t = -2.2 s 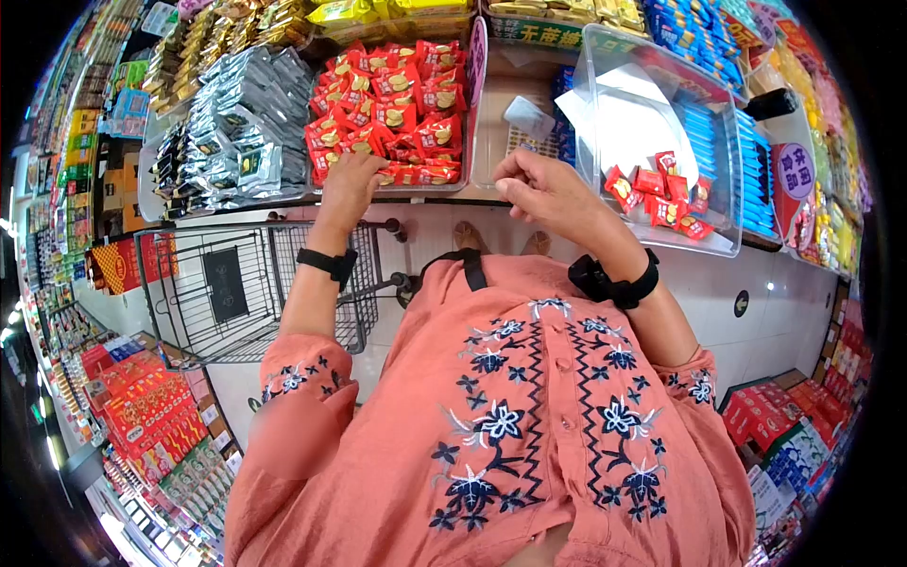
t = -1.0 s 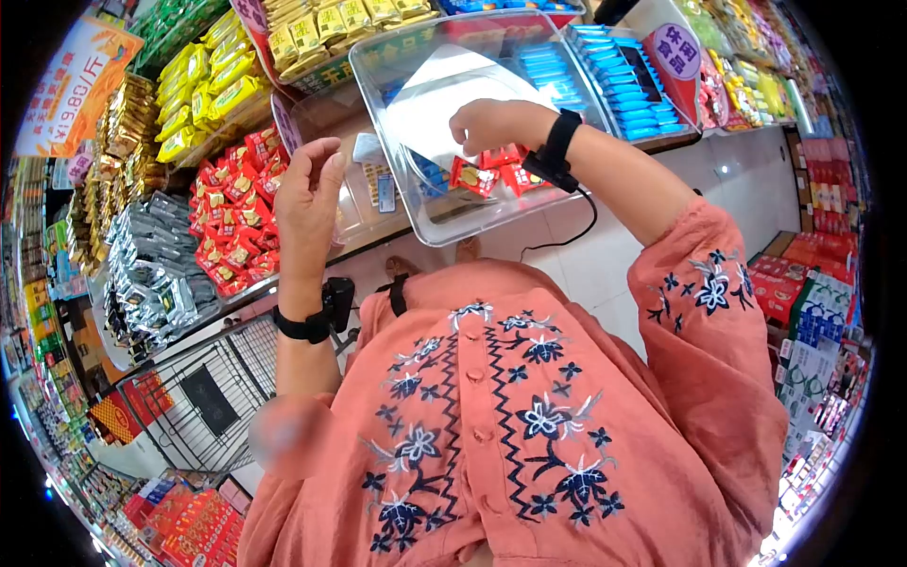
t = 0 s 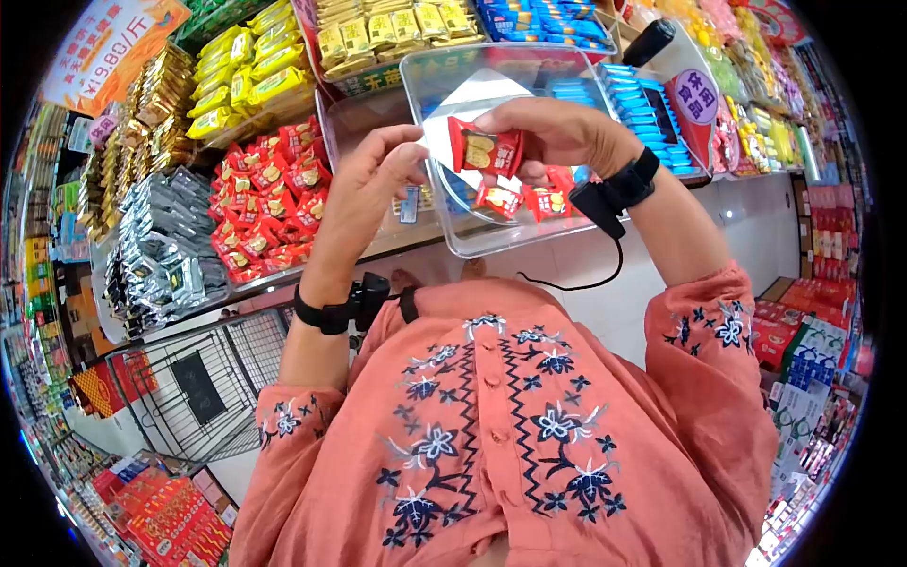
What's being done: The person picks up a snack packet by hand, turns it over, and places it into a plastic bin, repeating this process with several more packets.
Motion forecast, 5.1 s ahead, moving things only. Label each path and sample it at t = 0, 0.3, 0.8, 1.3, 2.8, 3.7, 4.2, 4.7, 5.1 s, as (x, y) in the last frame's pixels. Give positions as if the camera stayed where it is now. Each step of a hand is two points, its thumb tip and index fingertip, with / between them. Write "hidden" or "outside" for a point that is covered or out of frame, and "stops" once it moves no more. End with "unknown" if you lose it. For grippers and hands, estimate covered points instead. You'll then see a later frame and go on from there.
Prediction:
red snack packet: (486, 149) (422, 162) (331, 196) (289, 214) (274, 212) hidden hidden hidden hidden
red snack packet: (497, 198) (497, 198) (497, 198) (497, 198) (497, 198) (497, 198) (500, 200) (493, 188) (458, 129)
left hand: (409, 146)/(421, 136) (392, 164)/(397, 155) (302, 196)/(312, 201) (253, 213)/(279, 219) (273, 218)/(264, 208) (316, 170)/(319, 164) (341, 174)/(345, 170) (352, 176)/(356, 174) (396, 142)/(407, 136)
right hand: (483, 120)/(475, 155) (414, 125)/(410, 173) (344, 191)/(360, 210) (307, 216)/(315, 234) (336, 225)/(341, 228) (467, 158)/(472, 153) (495, 190)/(479, 190) (494, 177)/(490, 176) (485, 104)/(496, 120)

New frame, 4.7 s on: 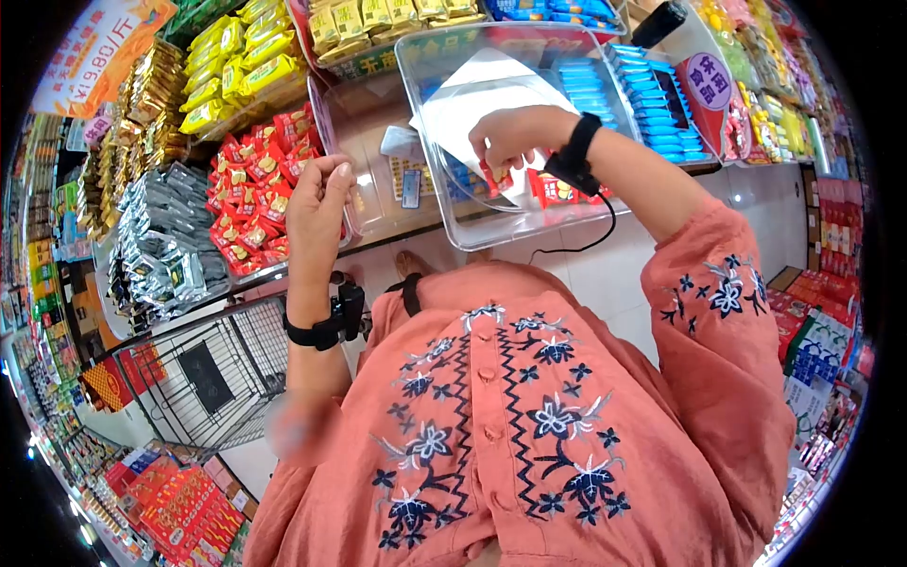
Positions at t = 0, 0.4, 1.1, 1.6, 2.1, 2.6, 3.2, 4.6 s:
red snack packet: (496, 174) (456, 117) (346, 172) (315, 241) (251, 236) (247, 238) hidden hidden
left hand: (345, 169)/(350, 166) (387, 134)/(401, 125) (310, 171)/(319, 175) (304, 249)/(312, 241) (249, 244)/(241, 234) (253, 251)/(246, 240) (266, 185)/(272, 176) (378, 173)/(384, 170)
right hand: (497, 164)/(493, 162) (484, 90)/(496, 107) (359, 149)/(374, 158) (314, 223)/(325, 227) (301, 226)/(311, 225) (309, 233)/(315, 229) (484, 76)/(484, 80) (561, 169)/(565, 161)

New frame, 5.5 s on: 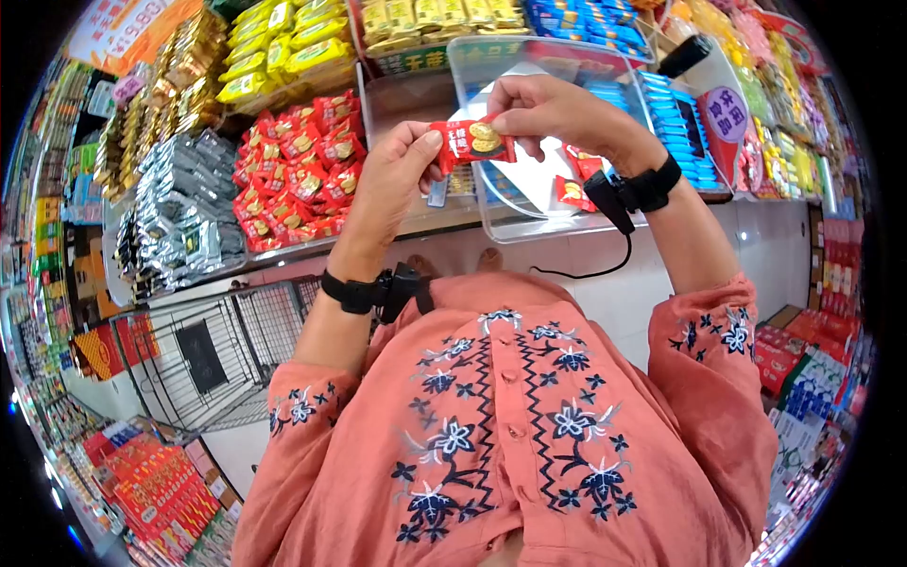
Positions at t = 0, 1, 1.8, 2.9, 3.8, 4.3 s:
red snack packet: (472, 140) (288, 183) (290, 199) hidden hidden hidden
red snack packet: (576, 151) (576, 151) (576, 151) (576, 151) (553, 124) (490, 107)
left hand: (436, 134)/(448, 140) (294, 182)/(284, 172) (306, 208)/(295, 198) (435, 119)/(430, 113) (524, 120)/(513, 116) (491, 112)/(486, 102)
right hand: (496, 124)/(498, 125) (380, 146)/(379, 144) (370, 164)/(372, 165) (582, 134)/(571, 122) (570, 104)/(564, 105) (519, 112)/(517, 118)

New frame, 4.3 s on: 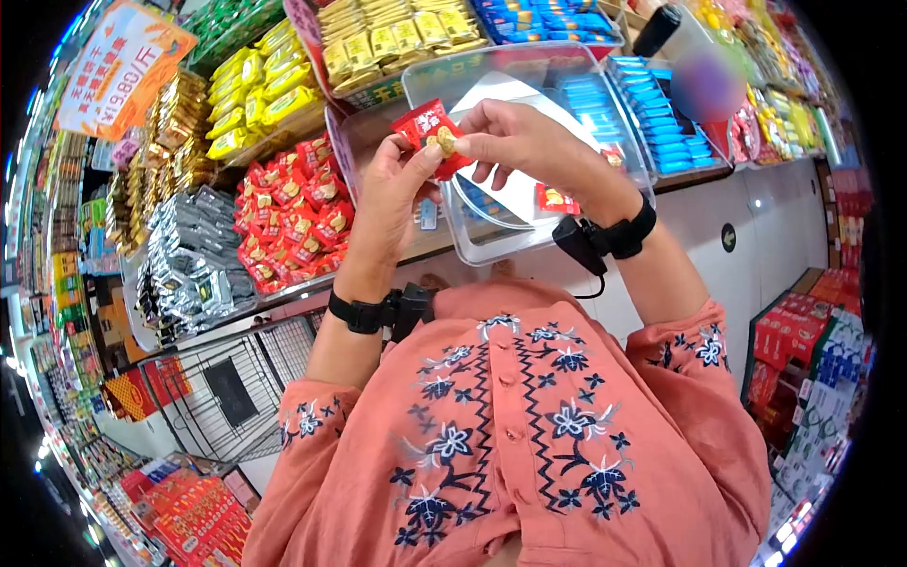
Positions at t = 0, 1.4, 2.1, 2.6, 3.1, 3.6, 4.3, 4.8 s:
red snack packet: (434, 139) (284, 249) (287, 245) hidden hidden hidden hidden hidden
red snack packet: (567, 174) (567, 174) (567, 174) (567, 174) (567, 174) (561, 175) (453, 190) (368, 209)
left hand: (433, 145)/(432, 133) (295, 250)/(290, 247) (307, 256)/(296, 246) (325, 209)/(323, 201) (380, 191)/(379, 185) (396, 195)/(392, 190) (415, 177)/(426, 180) (336, 203)/(346, 207)
right hand: (456, 141)/(463, 144) (325, 225)/(325, 217) (324, 239)/(324, 231) (488, 112)/(491, 115) (563, 177)/(562, 157) (558, 184)/(563, 169) (450, 160)/(451, 192) (384, 203)/(397, 216)

